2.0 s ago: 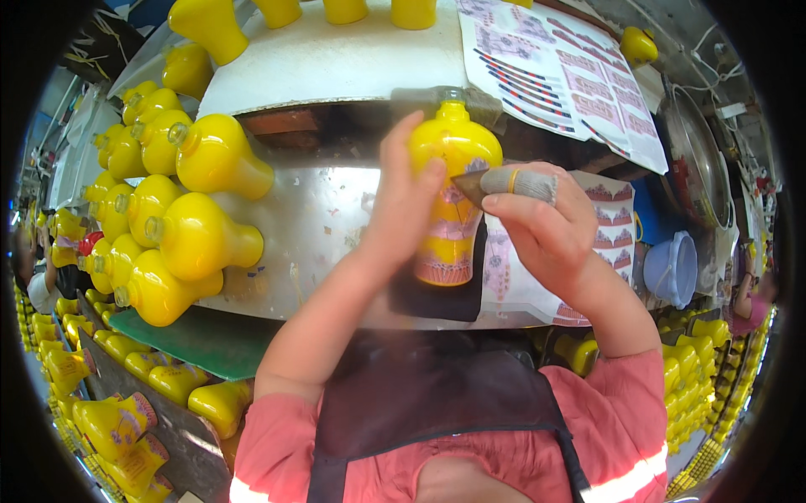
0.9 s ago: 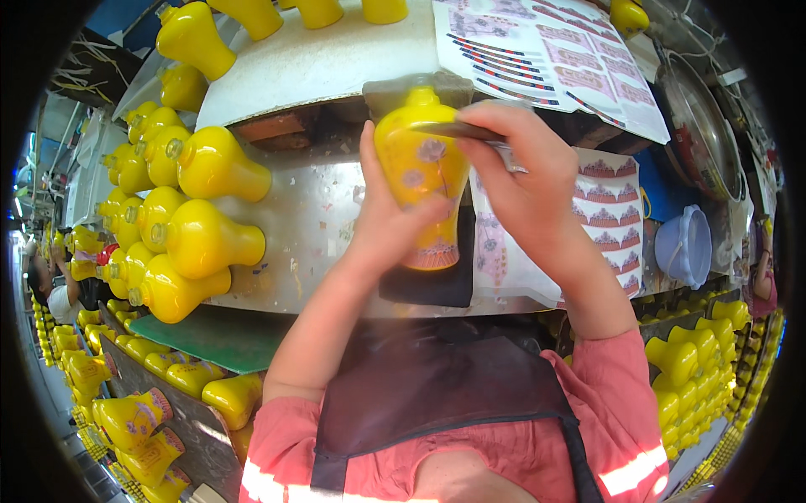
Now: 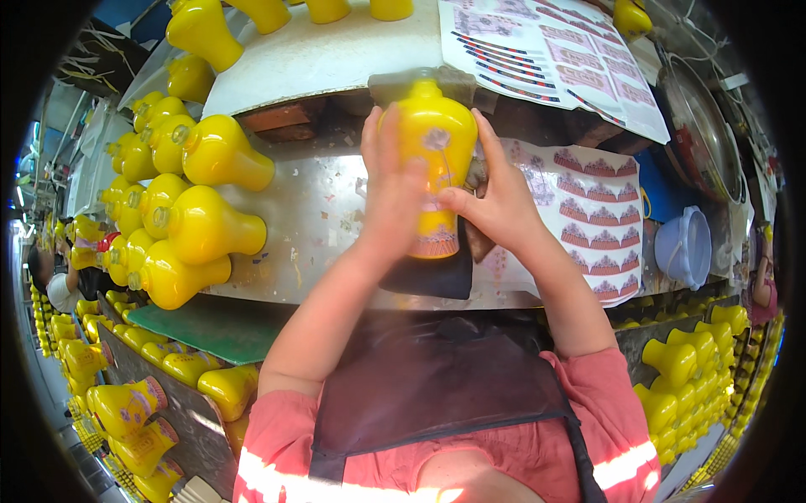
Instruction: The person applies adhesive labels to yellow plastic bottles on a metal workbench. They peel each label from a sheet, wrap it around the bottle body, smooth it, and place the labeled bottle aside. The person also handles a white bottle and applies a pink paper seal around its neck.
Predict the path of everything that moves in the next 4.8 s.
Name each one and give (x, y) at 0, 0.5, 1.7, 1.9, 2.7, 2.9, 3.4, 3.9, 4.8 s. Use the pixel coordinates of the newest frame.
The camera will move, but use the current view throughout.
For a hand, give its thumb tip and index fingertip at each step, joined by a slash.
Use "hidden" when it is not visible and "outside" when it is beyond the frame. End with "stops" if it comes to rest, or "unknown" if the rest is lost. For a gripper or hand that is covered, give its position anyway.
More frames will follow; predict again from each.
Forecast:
brown flat scraper: (477, 229) (454, 141) (479, 191) (420, 240) (462, 95) (442, 90) (477, 97) (483, 126) (489, 169)
left hand: (418, 168)/(393, 109) (453, 190)/(388, 106) (416, 198)/(381, 128) (410, 194)/(380, 128) (453, 149)/(409, 93) (435, 130)/(409, 98) (423, 104)/(416, 100) (424, 104)/(414, 100) (431, 177)/(381, 112)
right hand: (448, 194)/(475, 119) (472, 155)/(464, 131) (471, 220)/(468, 209) (451, 241)/(440, 228) (469, 99)/(465, 75) (448, 82)/(444, 63) (478, 111)/(468, 89) (447, 236)/(430, 227) (481, 178)/(496, 157)

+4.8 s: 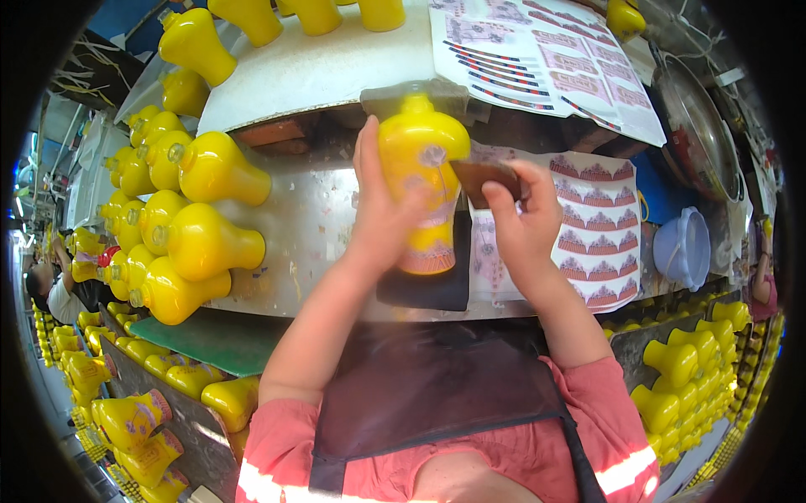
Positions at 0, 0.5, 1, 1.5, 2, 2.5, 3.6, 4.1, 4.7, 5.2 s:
yellow vase-shaped bottle with floral decals: (426, 180) (424, 179) (432, 176) (428, 185) (425, 180) (421, 179) (422, 180) (424, 179) (426, 180) (429, 201)
brown flat scraper: (484, 181) (446, 132) (424, 84) (433, 142) (437, 149) (441, 156) (602, 173) (500, 139) (487, 167) (497, 218)
thin dark patterned decal strip: (589, 113) (589, 113) (589, 113) (589, 113) (589, 113) (589, 113) (588, 117) (425, 79) (428, 113) (438, 141)
left hand: (426, 190)/(375, 125) (450, 206)/(377, 126) (451, 196)/(376, 121) (391, 115)/(406, 114) (394, 145)/(386, 115) (444, 203)/(366, 134) (390, 156)/(374, 125) (361, 131)/(380, 108) (406, 117)/(396, 127) (411, 143)/(396, 142)
right hand: (476, 190)/(490, 168) (452, 138)/(460, 105) (424, 75)/(421, 62) (450, 182)/(431, 168) (462, 219)/(465, 207) (453, 153)/(459, 122) (611, 127)/(602, 132) (442, 61)/(441, 75) (452, 106)/(456, 116) (473, 140)/(477, 144)

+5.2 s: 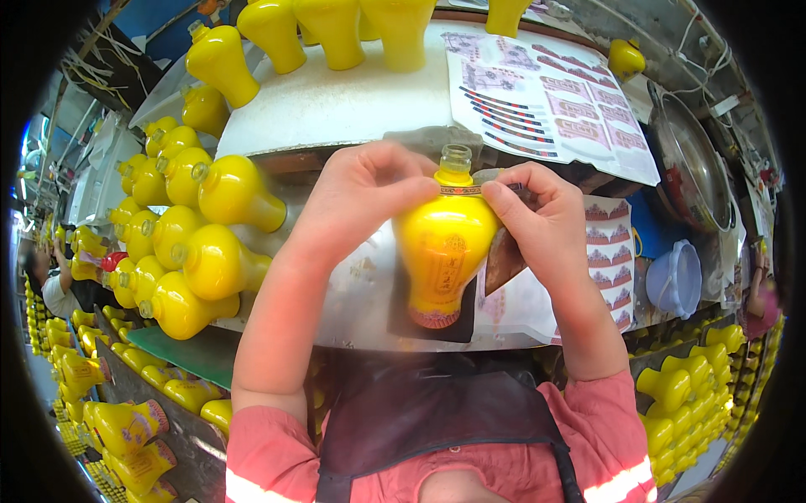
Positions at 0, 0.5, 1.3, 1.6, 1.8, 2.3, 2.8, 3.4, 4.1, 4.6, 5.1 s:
yellow vase-shaped bottle with floral decals: (445, 241) (444, 255) (449, 265) (449, 260) (450, 257) (446, 267) (448, 269) (445, 268) (444, 276) stops
brown flat scraper: (504, 258) (509, 278) (527, 286) (531, 270) (548, 254) (518, 288) (526, 291) (522, 295) (521, 313) (524, 312) (517, 317)
thin dark patterned decal strip: (460, 190) (457, 220) (463, 241) (464, 228) (466, 231) (454, 244) (455, 251) (444, 251) (430, 266) (427, 277) (438, 281)
left hand: (431, 188)/(417, 186) (427, 203)/(413, 207) (434, 220)/(418, 218) (433, 213)/(415, 212) (433, 216)/(415, 216) (433, 226)/(418, 226) (433, 231)/(417, 229) (427, 232)/(415, 230) (423, 205)/(431, 194) (430, 259)/(428, 232) (437, 247)/(451, 216)
right hand: (486, 187)/(489, 191) (483, 208)/(487, 208) (492, 221)/(493, 224) (492, 196)/(479, 190) (505, 186)/(480, 181) (480, 223)/(466, 205) (483, 244)/(469, 211) (473, 247)/(462, 204) (479, 262)/(469, 224) (482, 266)/(474, 219) (476, 259)/(473, 217)

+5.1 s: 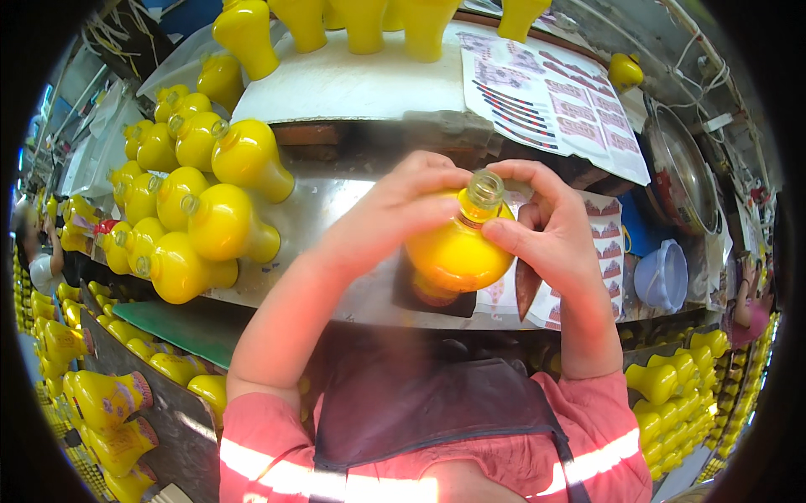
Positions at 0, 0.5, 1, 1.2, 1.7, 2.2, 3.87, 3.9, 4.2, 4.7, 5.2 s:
yellow vase-shaped bottle with floral decals: (458, 244) (464, 241) (462, 245) (463, 244) (475, 249) (452, 240) (453, 228) stops
brown flat scraper: (526, 279) (527, 289) (518, 289) (518, 283) (527, 279) (519, 263) (508, 256) (507, 255) (503, 253) (510, 249) (515, 245)
thin dark patterned decal strip: (470, 223) (481, 218) (474, 221) (474, 221) (467, 238) (451, 218) (454, 191) stops
left hand: (456, 209)/(467, 186) (466, 200)/(464, 167) (452, 224)/(459, 175) (454, 228)/(460, 181) (467, 230)/(463, 200) (429, 226)/(437, 177) (439, 197)/(436, 153) (439, 196)/(436, 151) unknown
right hand: (491, 221)/(487, 188) (500, 217)/(501, 208) (497, 220)/(499, 215) (495, 210)/(498, 207) (504, 207)/(500, 193) (470, 206)/(470, 182) (475, 183)/(475, 174) (474, 183)/(477, 176) (471, 179)/(480, 177) (474, 175)/(471, 168) (471, 183)/(464, 173)

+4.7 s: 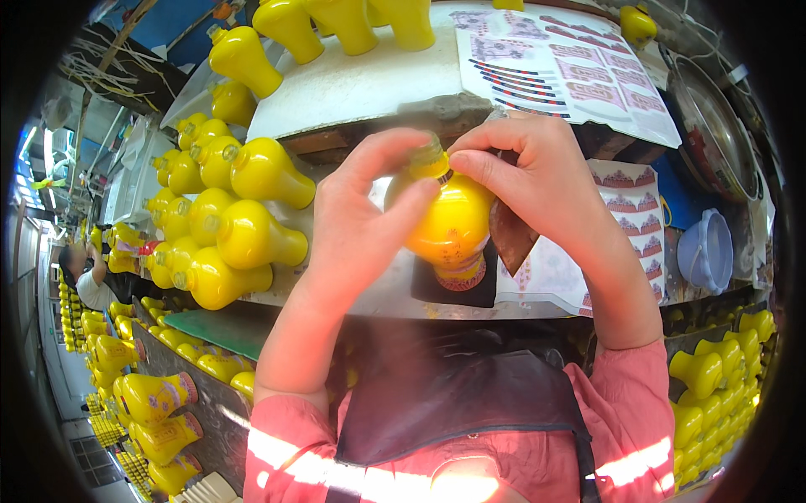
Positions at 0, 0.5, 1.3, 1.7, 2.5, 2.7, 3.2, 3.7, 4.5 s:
yellow vase-shaped bottle with floral decals: (447, 216) (449, 218) (444, 216) (447, 219) (446, 232) (446, 239) (443, 227) (444, 220) (443, 227)
brown flat scraper: (511, 236) (519, 231) (516, 238) (516, 235) (506, 279) (499, 299) (508, 268) (517, 257) (482, 305)
thin dark patterned decal strip: (445, 177) (443, 181) (434, 180) (432, 184) (446, 203) (454, 197) (435, 192) (439, 188) hidden
left hand: (429, 185)/(419, 143) (431, 188)/(423, 147) (412, 180)/(410, 134) (413, 183)/(413, 133) (441, 183)/(436, 157) (438, 184)/(434, 159) (422, 191)/(426, 144) (423, 191)/(432, 142) (442, 175)/(434, 155)
right hand: (460, 162)/(460, 153) (459, 171)/(456, 160) (461, 163)/(455, 156) (454, 168)/(454, 160) (483, 214)/(477, 196) (475, 234)/(470, 214) (453, 189)/(455, 158) (455, 186)/(458, 168) (468, 240)/(449, 217)

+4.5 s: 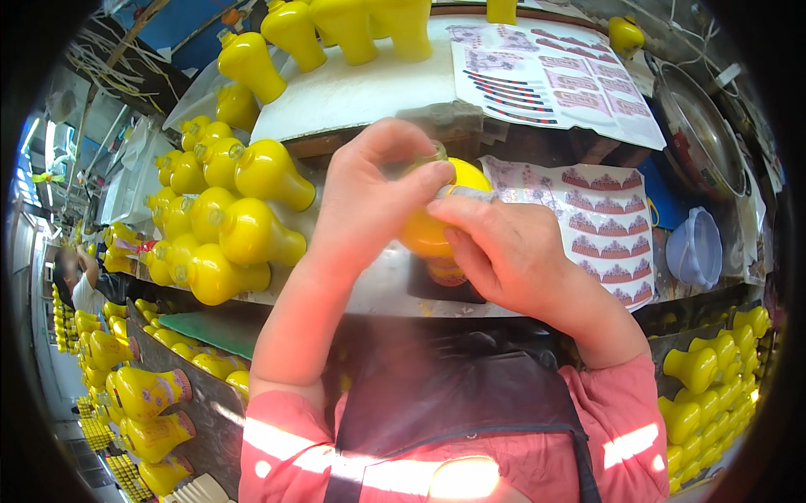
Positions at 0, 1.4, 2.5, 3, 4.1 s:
brown flat scraper: (476, 289) (511, 244) (511, 270) (516, 259) hidden
left hand: (438, 171)/(431, 154) (424, 192)/(426, 138) (438, 171)/(432, 153) (430, 172)/(425, 150) (431, 161)/(426, 149)
right hand: (462, 231)/(445, 206) (453, 179)/(456, 166) (477, 219)/(470, 196) (487, 191)/(480, 167) (454, 226)/(439, 198)

